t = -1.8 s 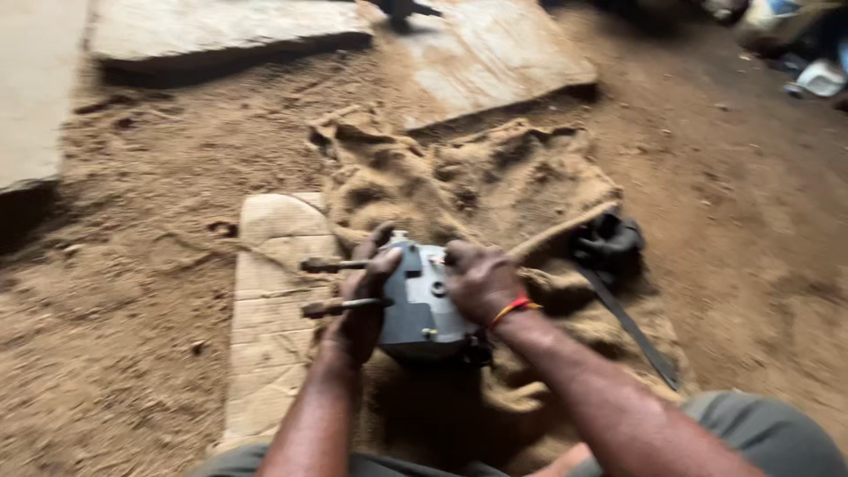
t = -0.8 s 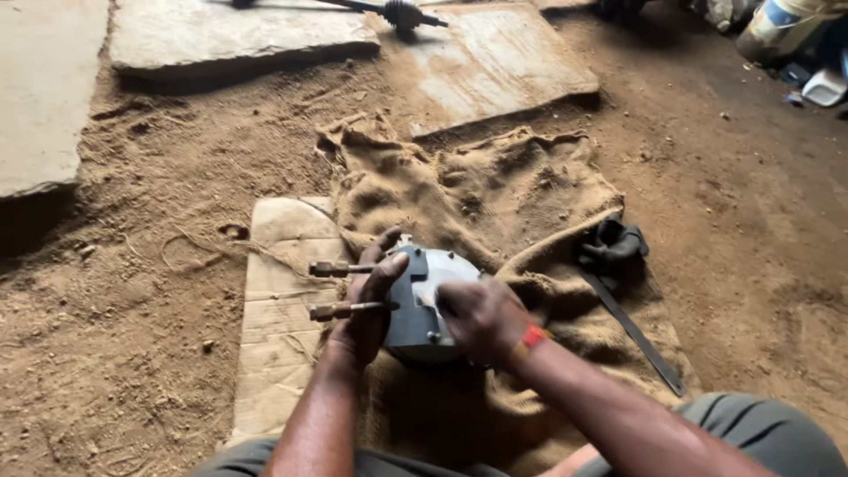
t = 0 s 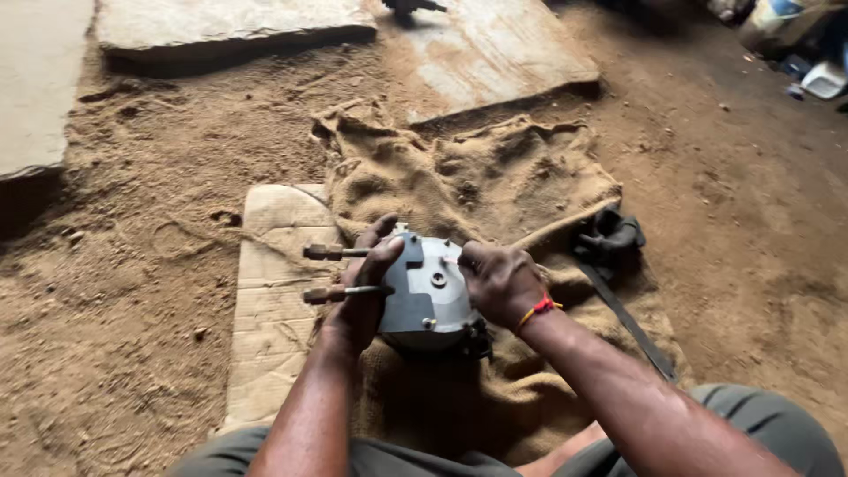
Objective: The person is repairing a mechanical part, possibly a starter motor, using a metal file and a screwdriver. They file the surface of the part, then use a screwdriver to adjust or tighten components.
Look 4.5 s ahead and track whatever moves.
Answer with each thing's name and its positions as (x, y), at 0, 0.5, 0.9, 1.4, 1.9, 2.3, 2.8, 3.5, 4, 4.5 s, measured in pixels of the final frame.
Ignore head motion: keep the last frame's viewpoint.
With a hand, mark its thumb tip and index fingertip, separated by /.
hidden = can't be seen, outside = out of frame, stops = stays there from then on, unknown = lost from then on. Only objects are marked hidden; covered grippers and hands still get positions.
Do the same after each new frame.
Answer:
small screwdriver: (462, 262) (440, 307) (450, 312) (459, 331) (469, 305) (480, 329) (477, 312) (450, 350) (478, 327) (479, 287)
right hand: (449, 279)/(457, 275) (455, 316)/(463, 321) (461, 316)/(461, 312) (474, 334)/(480, 337) (472, 324)/(483, 332) (485, 330)/(491, 332) (488, 330)/(499, 337) (460, 356)/(461, 346) (483, 319)/(486, 317) (493, 304)/(490, 296)

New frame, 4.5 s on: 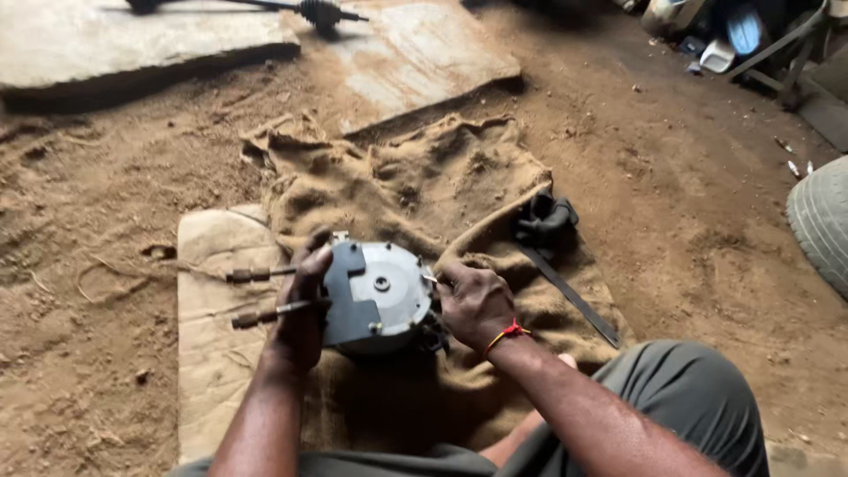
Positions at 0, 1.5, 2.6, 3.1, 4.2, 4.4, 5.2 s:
small screwdriver: (435, 280) (435, 281) (432, 271) (398, 259) (387, 247) (399, 247) (412, 251)
right hand: (449, 295)/(446, 287) (447, 288)/(444, 277) (425, 269)/(425, 269) (419, 264)/(416, 255) (401, 250)/(398, 255) (390, 260)/(397, 256) (423, 254)/(426, 256)

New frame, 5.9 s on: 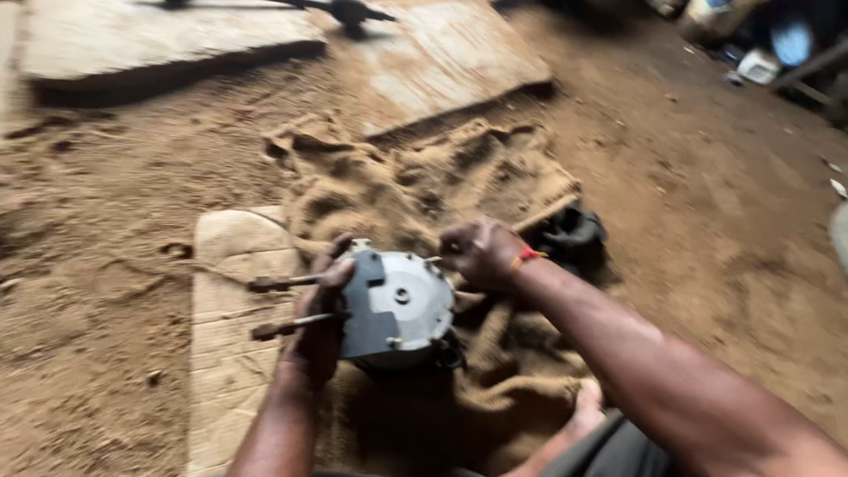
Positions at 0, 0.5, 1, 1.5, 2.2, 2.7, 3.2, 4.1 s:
small screwdriver: (439, 258) (465, 276) (451, 281) (459, 307) (455, 323) (466, 307) (453, 338) (445, 350)
right hand: (450, 274)/(456, 266) (469, 281)/(465, 285) (463, 281)/(462, 281) (464, 317)/(470, 314) (465, 316)/(468, 312) (475, 309)/(477, 308) (462, 345)/(462, 347) (457, 360)/(462, 365)

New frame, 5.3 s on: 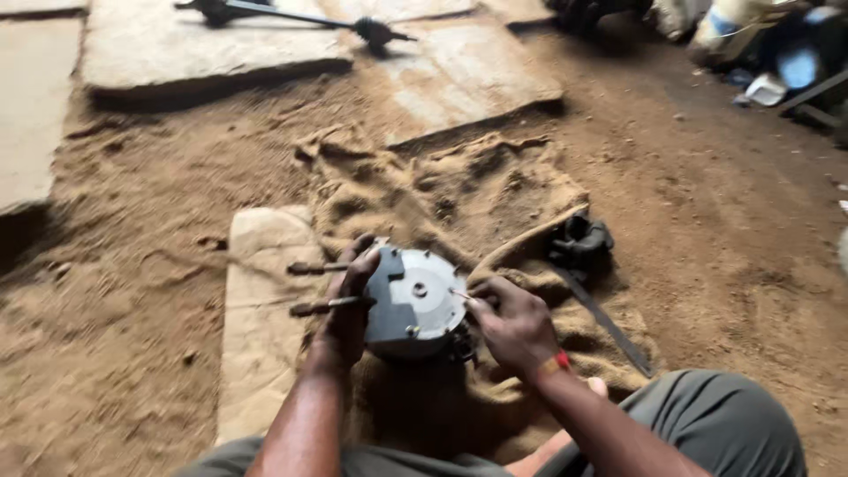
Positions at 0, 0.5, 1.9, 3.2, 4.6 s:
round grey metal housing with bracket and bolts: (413, 301) (409, 300) (415, 289) (431, 281) (438, 271)
small screwdriver: (465, 297) (435, 287) (457, 264) (446, 234) (443, 224)
left hand: (370, 258)/(371, 236) (375, 250)/(374, 229) (362, 268)/(363, 263) (381, 274)/(370, 276) (388, 271)/(376, 271)
right hand: (463, 303)/(463, 297) (445, 285)/(454, 282) (456, 273)/(453, 263) (447, 241)/(442, 249) (452, 230)/(441, 229)

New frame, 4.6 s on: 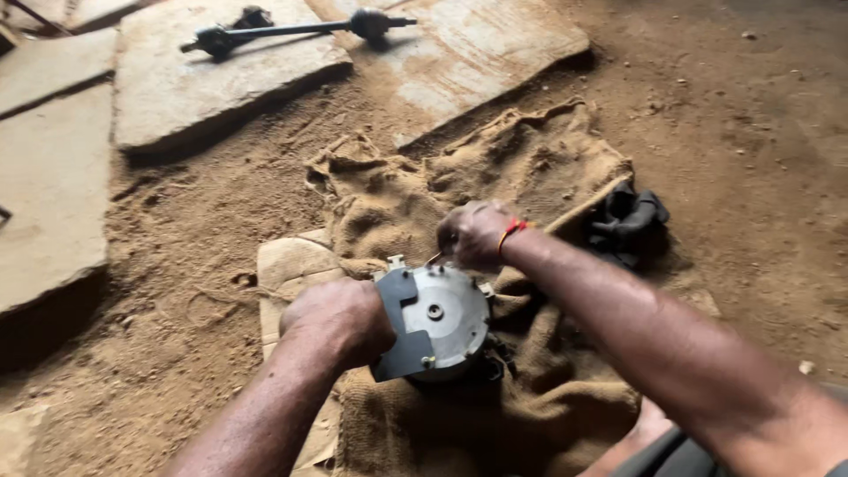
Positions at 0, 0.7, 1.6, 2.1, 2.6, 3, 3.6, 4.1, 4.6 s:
round grey metal housing with bracket and bolts: (429, 322) (429, 326) (427, 323) (423, 340) (434, 341) (430, 347) (434, 338) (441, 338) (434, 352)
small screwdriver: (436, 258) (492, 222) (599, 363) stops
dark rag: (625, 223) (625, 223) (615, 226) (402, 265) (655, 87) (537, 374) (525, 345) hidden hidden
left hand: (369, 335)/(361, 333) (367, 334)/(355, 341) (372, 336)/(360, 330) (366, 345)/(354, 337) (367, 348)/(356, 339) (375, 364)/(353, 353) (384, 350)/(357, 343) (377, 331)/(370, 299) (365, 348)/(354, 348)
right hand: (456, 254)/(446, 253) (504, 228)/(506, 228) (619, 226)/(618, 214) (407, 291)/(399, 265) (573, 243)/(550, 228) (562, 196)/(540, 179) (512, 278)/(501, 269) (500, 274)/(494, 267) (511, 344)/(506, 335)

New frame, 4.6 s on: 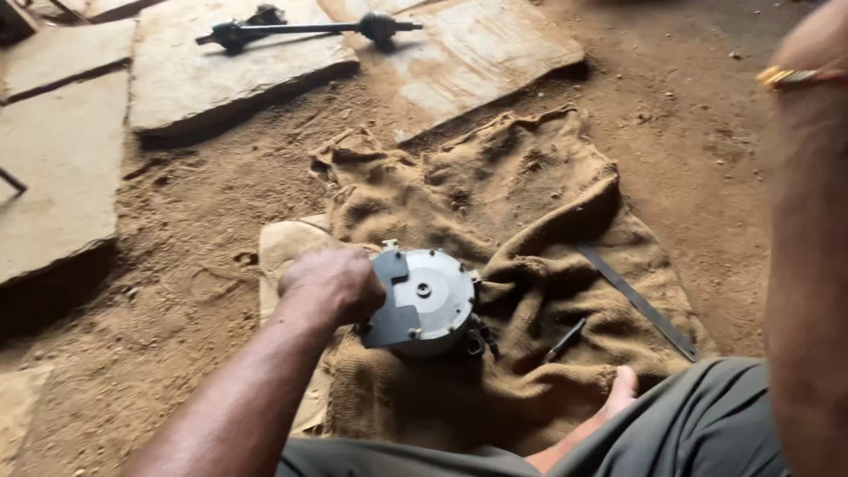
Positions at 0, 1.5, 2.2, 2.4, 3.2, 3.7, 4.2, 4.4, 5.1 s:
round grey metal housing with bracket and bolts: (419, 301) (412, 283) (411, 287) (407, 293) (408, 288) (411, 285) (415, 287) (408, 297) (403, 291)
dark rag: hidden (500, 363) (436, 260) (423, 254) (422, 253) (418, 278) (424, 265) (412, 251) (416, 257)
left hand: (359, 292)/(351, 294) (358, 274)/(342, 286) (363, 283)/(347, 290) (363, 290)/(351, 283) (363, 270)/(360, 251) (363, 265)/(358, 250) (376, 274)/(365, 259) (367, 278)/(356, 274) (360, 281)/(348, 288)
right hand: (486, 300)/(483, 295) (531, 291)/(537, 290) (427, 331)/(431, 285) (415, 294)/(414, 257) (388, 307)/(375, 265) (413, 351)/(385, 314) (371, 319)/(365, 268) (386, 291)/(390, 245) (397, 309)/(417, 263)

